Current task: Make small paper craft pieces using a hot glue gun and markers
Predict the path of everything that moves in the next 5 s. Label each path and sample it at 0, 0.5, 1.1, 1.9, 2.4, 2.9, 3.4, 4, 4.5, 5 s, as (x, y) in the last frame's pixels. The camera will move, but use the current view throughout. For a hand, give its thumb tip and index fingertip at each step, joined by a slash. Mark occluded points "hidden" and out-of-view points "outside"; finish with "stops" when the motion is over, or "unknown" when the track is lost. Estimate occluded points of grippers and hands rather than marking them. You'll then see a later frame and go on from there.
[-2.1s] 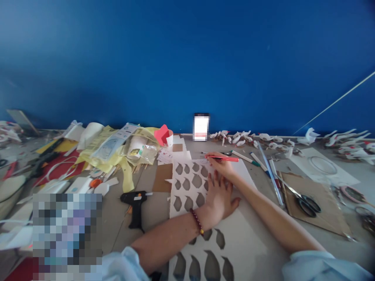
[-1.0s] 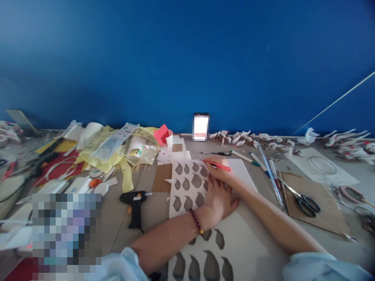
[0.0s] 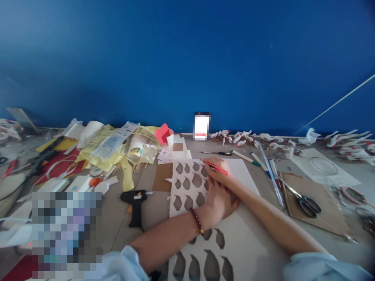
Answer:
red craft knife: (217, 168) (215, 167) (217, 169) (221, 165) (217, 167) (215, 168) (220, 165) (224, 158) stops
right hand: (207, 164)/(202, 162) (206, 164)/(201, 163) (208, 166)/(203, 165) (210, 162)/(206, 162) (207, 164)/(204, 163) (207, 165)/(204, 164) (210, 163)/(207, 164) (213, 159)/(210, 158) stops

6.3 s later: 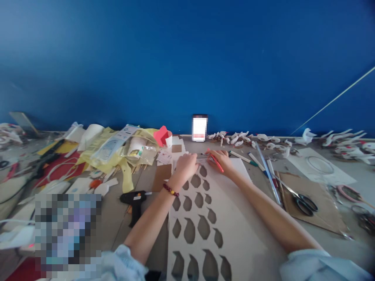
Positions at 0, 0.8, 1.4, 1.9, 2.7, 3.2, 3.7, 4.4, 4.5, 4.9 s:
red craft knife: (217, 162) (215, 160) (217, 158) (214, 161) (214, 162) (224, 155) (224, 156) (226, 154) stops
left hand: (200, 164)/(197, 162) (200, 157)/(198, 157) (203, 156)/(200, 157) (202, 157)/(200, 159) (200, 155)/(200, 155) (203, 151)/(203, 152) (208, 153)/(206, 158) stops
right hand: (210, 160)/(206, 154) (207, 159)/(206, 153) (212, 157)/(207, 153) (210, 159)/(206, 154) (209, 159)/(205, 154) (210, 154)/(213, 147) stops

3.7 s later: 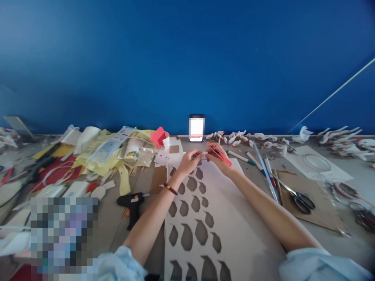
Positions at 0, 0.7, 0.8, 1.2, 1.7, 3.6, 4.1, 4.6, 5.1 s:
red craft knife: (221, 156) (222, 155) (223, 154) (223, 153) (215, 161) (239, 162) (236, 175) (233, 189) (230, 203)
small white foam cutout: hidden (205, 155) (206, 155) (207, 155) (197, 150) (207, 163) (212, 162) (217, 157) (204, 166)
left hand: (204, 154)/(203, 158) (205, 153)/(203, 159) (205, 153)/(204, 160) (204, 153)/(204, 160) (198, 148)/(197, 153) (204, 166)/(208, 162) (209, 165)/(212, 161) (215, 162)/(215, 156) (205, 169)/(203, 164)
right hand: (207, 155)/(209, 146) (209, 155)/(209, 146) (209, 155)/(209, 147) (211, 155)/(210, 147) (207, 163)/(204, 153) (228, 165)/(222, 156) unknown

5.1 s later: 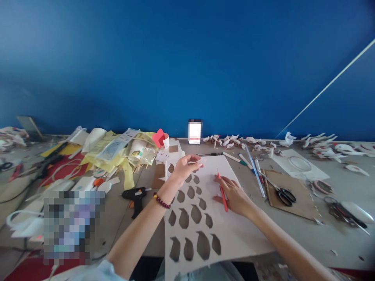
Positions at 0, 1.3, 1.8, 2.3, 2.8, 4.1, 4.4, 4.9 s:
red craft knife: (223, 196) (316, 227) (316, 248) (316, 273) (278, 258) (214, 173) (210, 177) (212, 179)
white foam sheet with leaf-shaped holes: (214, 205) (243, 196) (231, 200) (217, 204) (205, 198) (202, 186) stops
small white foam cutout: (200, 162) (151, 225) (161, 226) (187, 235) (168, 225) (194, 167) stops
left hand: (202, 163)/(200, 160) (149, 229)/(148, 224) (159, 234)/(160, 225) (181, 243)/(188, 240) (166, 232)/(167, 222) (198, 169)/(194, 166) stops
right hand: (215, 196)/(214, 181) (291, 209)/(300, 206) unknown

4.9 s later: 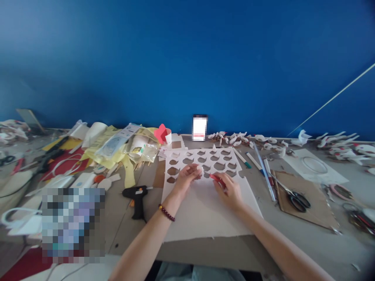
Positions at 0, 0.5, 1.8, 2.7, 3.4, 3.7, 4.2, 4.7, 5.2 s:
small white foam cutout: (200, 168) (200, 169) (202, 170) (202, 171) (203, 170) (207, 175) (204, 169) stops
left hand: (200, 170)/(197, 166) (200, 171)/(197, 167) (202, 174)/(200, 169) (202, 174)/(200, 169) (203, 174)/(200, 169) (206, 176)/(203, 173) (204, 174)/(201, 169) stops

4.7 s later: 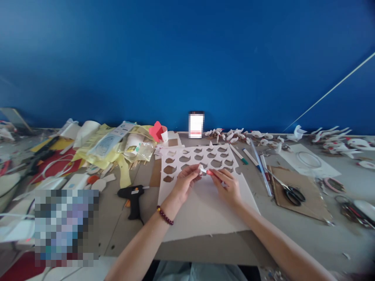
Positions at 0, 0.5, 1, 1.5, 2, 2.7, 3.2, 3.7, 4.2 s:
small white foam cutout: (202, 168) (202, 170) (202, 169) (202, 170) (202, 169) (207, 175) (201, 169) stops
left hand: (201, 172)/(199, 166) (202, 172)/(200, 167) (201, 172)/(199, 168) (202, 173)/(199, 169) (201, 172)/(199, 169) (207, 176)/(204, 173) (200, 171)/(198, 167) stops

